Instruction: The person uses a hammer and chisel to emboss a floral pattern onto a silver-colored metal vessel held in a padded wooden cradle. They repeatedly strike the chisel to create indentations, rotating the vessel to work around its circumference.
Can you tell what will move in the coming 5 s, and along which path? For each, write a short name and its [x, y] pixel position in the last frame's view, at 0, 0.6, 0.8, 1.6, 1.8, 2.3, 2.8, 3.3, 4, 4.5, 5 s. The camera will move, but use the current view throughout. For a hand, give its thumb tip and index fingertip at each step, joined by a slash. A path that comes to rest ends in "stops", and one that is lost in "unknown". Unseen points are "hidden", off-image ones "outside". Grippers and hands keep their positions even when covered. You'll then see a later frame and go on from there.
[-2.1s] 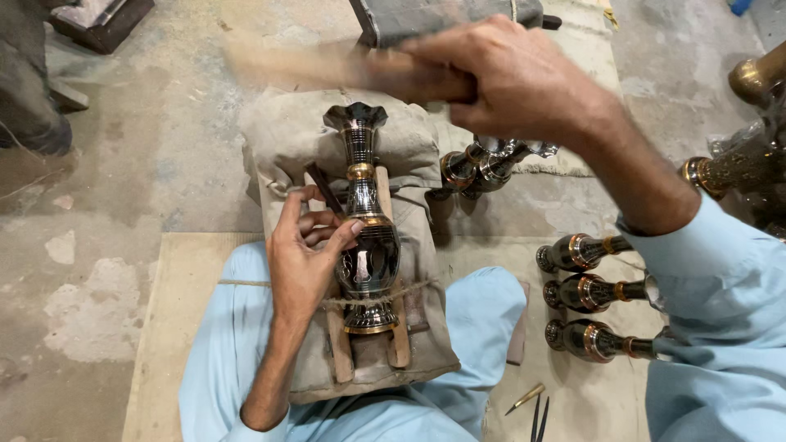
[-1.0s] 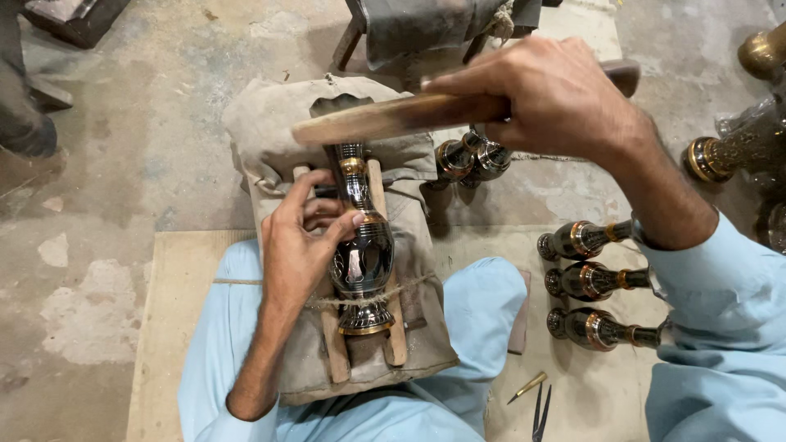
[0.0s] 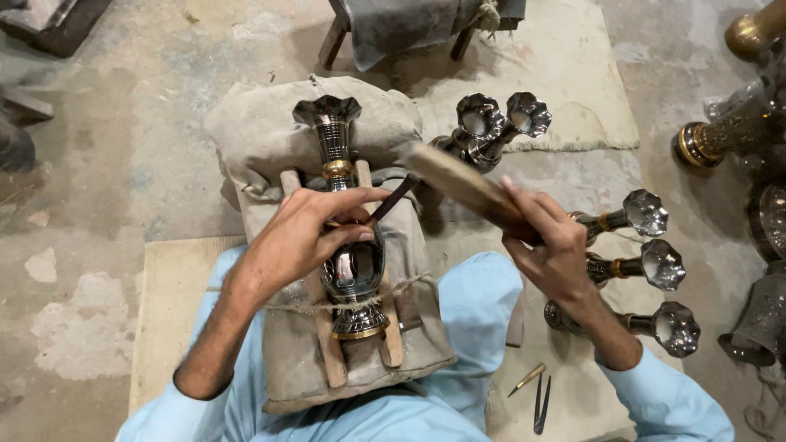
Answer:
wooden striking stick: [491, 203] [485, 230] [469, 226] [458, 141] [438, 98] [406, 105] [364, 105] [396, 102] [438, 116] [440, 129] [440, 147]
dark metal chisel: [388, 203] [393, 229] [342, 183] [339, 192] [337, 191] [325, 193] [302, 200] [288, 210] [324, 188] [333, 190] [354, 199]
left hand: [371, 234]/[387, 189] [352, 249]/[396, 212] [343, 224]/[335, 171] [341, 228]/[334, 183] [341, 228]/[330, 182] [339, 227]/[318, 184] [328, 230]/[296, 197] [323, 232]/[286, 207] [339, 224]/[315, 181] [343, 228]/[324, 185] [349, 237]/[348, 191]
right hand: [510, 233]/[510, 186] [500, 251]/[505, 212] [493, 260]/[481, 210] [503, 176]/[456, 121] [490, 154]/[453, 87] [457, 135]/[400, 90] [423, 117]/[338, 74] [402, 101]/[330, 94] [472, 135]/[424, 84] [492, 148]/[430, 95] [499, 174]/[467, 113]

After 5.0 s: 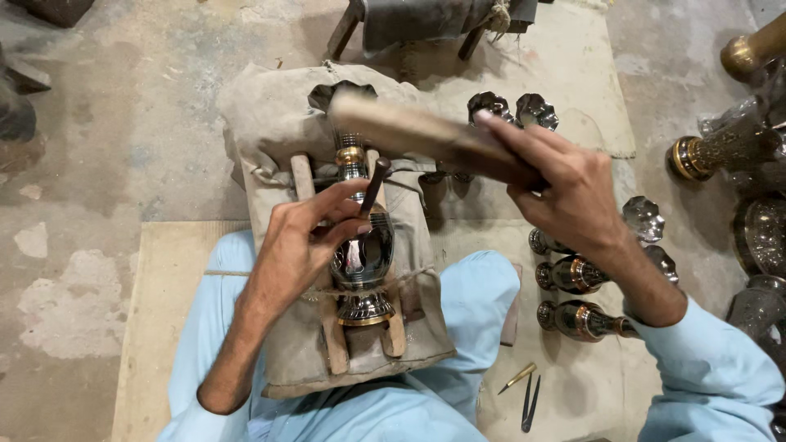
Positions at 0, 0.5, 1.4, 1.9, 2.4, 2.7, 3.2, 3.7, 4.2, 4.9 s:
wooden striking stick: [461, 145] [497, 204] [483, 200] [492, 169] [479, 193] [468, 207] [451, 225] [425, 223] [389, 195] [479, 222]
dark metal chisel: [372, 192] [392, 214] [389, 178] [388, 181] [388, 185] [392, 187] [375, 180] [248, 214] [281, 233] [358, 195]
silver vase with gold bands: [359, 222] [359, 222] [359, 222] [359, 222] [359, 222] [359, 222] [359, 222] [334, 216] [340, 209] [355, 224]
left hand: [365, 229]/[367, 183] [370, 240]/[390, 198] [374, 212]/[385, 170] [371, 211]/[387, 171] [368, 214]/[386, 174] [368, 215]/[389, 177] [358, 211]/[376, 165] [262, 246]/[246, 202] [285, 264]/[282, 220] [357, 232]/[354, 185]
right hand: [517, 176]/[492, 113] [525, 217]/[529, 182] [469, 251]/[476, 228] [490, 229]/[497, 172] [480, 237]/[489, 185] [483, 241]/[487, 188] [474, 262]/[474, 211] [407, 280]/[408, 263] [386, 260]/[371, 225] [428, 275]/[435, 266]

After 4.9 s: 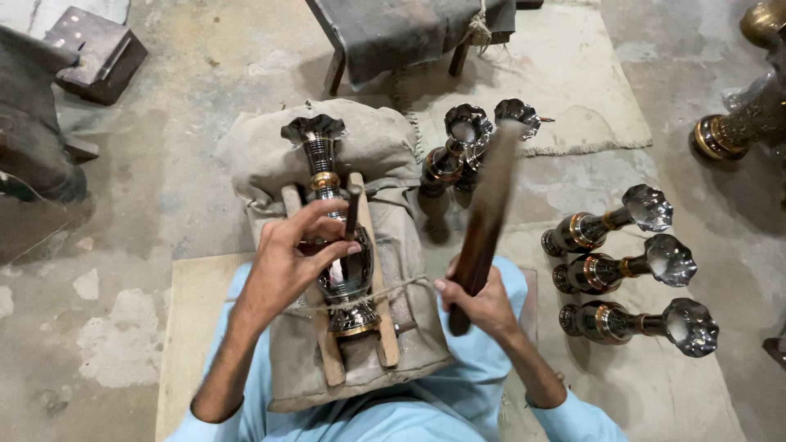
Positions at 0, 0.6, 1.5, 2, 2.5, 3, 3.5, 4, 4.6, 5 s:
wooden striking stick: [484, 227] [429, 257] [440, 149] [401, 172] [422, 183] [449, 217] [445, 248] [453, 248] [477, 217] [463, 183]
dark metal chisel: [351, 215] [379, 230] [347, 220] [312, 233] [330, 229] [364, 215] [383, 231] [388, 242] [384, 228] [372, 217]
left hand: [354, 248]/[346, 206] [358, 257]/[374, 221] [343, 251]/[337, 213] [334, 253]/[304, 227] [341, 251]/[322, 216] [354, 244]/[367, 205] [360, 255]/[382, 218] [361, 258]/[384, 228] [360, 252]/[380, 214] [353, 246]/[366, 206]
right hand: [439, 285]/[447, 276] [442, 282]/[449, 259] [471, 214]/[474, 182] [455, 173]/[434, 147] [467, 192]/[449, 162] [465, 266]/[472, 229] [466, 296]/[468, 263] [466, 287]/[473, 267] [479, 270]/[479, 239] [484, 239]/[482, 214]

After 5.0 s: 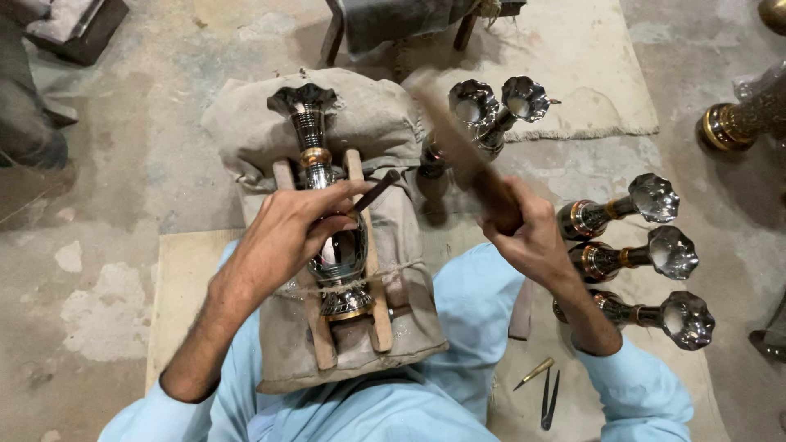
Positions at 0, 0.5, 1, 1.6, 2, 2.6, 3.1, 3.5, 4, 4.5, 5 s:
wooden striking stick: [469, 162] [420, 113] [359, 110] [332, 124] [389, 119] [358, 128] [379, 120] [364, 115] [406, 144] [417, 165] [441, 196]
dark metal chisel: [372, 195] [335, 183] [300, 190] [290, 201] [280, 202] [282, 212] [297, 198] [318, 189] [328, 191] [358, 194] [382, 209]
left hand: [351, 225]/[366, 182] [338, 214]/[327, 171] [328, 214]/[296, 185] [325, 219]/[287, 200] [320, 219]/[281, 202] [319, 221]/[278, 208] [327, 218]/[289, 192] [336, 216]/[310, 184] [333, 221]/[321, 182] [351, 226]/[353, 184] [361, 235]/[378, 196]
right hand: [487, 222]/[487, 196] [474, 165]/[448, 93] [423, 105]/[346, 64] [395, 106]/[317, 81] [439, 113]/[373, 72] [371, 106]/[312, 85] [419, 112]/[366, 84] [456, 144]/[417, 102] [478, 159]/[448, 120] [478, 189]/[464, 155] [477, 234]/[476, 204]

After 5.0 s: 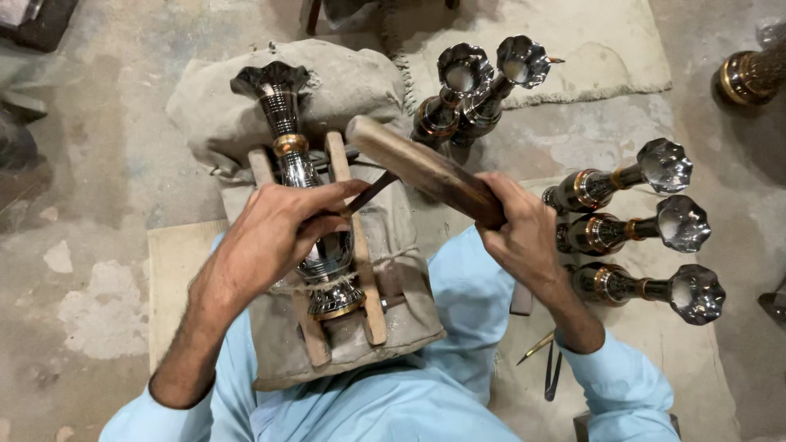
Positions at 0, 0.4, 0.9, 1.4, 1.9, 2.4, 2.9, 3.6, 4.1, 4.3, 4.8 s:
wooden striking stick: [436, 176] [462, 195] [421, 214] [463, 167] [485, 145] [456, 112] [353, 77] [335, 135] [358, 126] [421, 133] [336, 84]
dark metal chisel: [368, 195] [375, 198] [331, 190] [348, 192] [355, 194] [339, 193] [312, 193] [273, 217] [281, 213] [290, 207] [291, 205]
left hand: [346, 225]/[364, 182] [346, 228]/[367, 185] [328, 226]/[327, 172] [332, 224]/[340, 172] [335, 224]/[347, 174] [327, 225]/[328, 174] [322, 228]/[303, 182] [310, 229]/[267, 212] [313, 230]/[275, 206] [318, 225]/[280, 197] [319, 224]/[281, 196]
right hand: [475, 215]/[474, 183] [470, 226]/[473, 199] [460, 245]/[446, 203] [473, 209]/[480, 171] [486, 202]/[495, 167] [484, 184]/[479, 127] [445, 144]/[408, 73] [359, 120]/[302, 87] [404, 124]/[367, 85] [456, 132]/[416, 103] [457, 123]/[406, 68]

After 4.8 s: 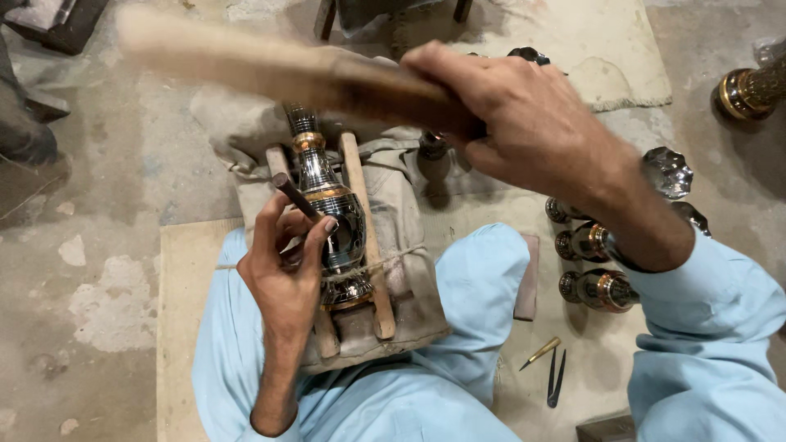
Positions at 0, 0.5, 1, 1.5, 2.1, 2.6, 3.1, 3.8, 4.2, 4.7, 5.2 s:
wooden striking stick: [350, 86] [369, 125] [315, 111] [391, 139] [462, 168] [512, 230] [492, 285] [453, 246] [509, 290] [480, 252] [471, 196]
dark metal chisel: [301, 201] [297, 195] [305, 200] [321, 200] [366, 196] [392, 223] [400, 252] [401, 240] [404, 255] [401, 243] [375, 204]
left hand: [327, 221]/[291, 192] [328, 219]/[289, 192] [332, 221]/[296, 192] [333, 221]/[310, 186] [349, 228]/[360, 182] [332, 236]/[392, 207] [350, 254]/[397, 235] [351, 243]/[403, 222] [358, 245]/[409, 233] [346, 241]/[400, 227] [355, 231]/[373, 189]
right hand: [462, 125]/[417, 72] [422, 115]/[385, 89] [421, 136]/[385, 86] [451, 148]/[419, 108] [475, 212]/[479, 184] [468, 253]/[479, 238] [467, 273]/[478, 262] [466, 276]/[473, 247] [481, 272]/[490, 261] [491, 257]/[503, 242] [506, 220]/[509, 179]

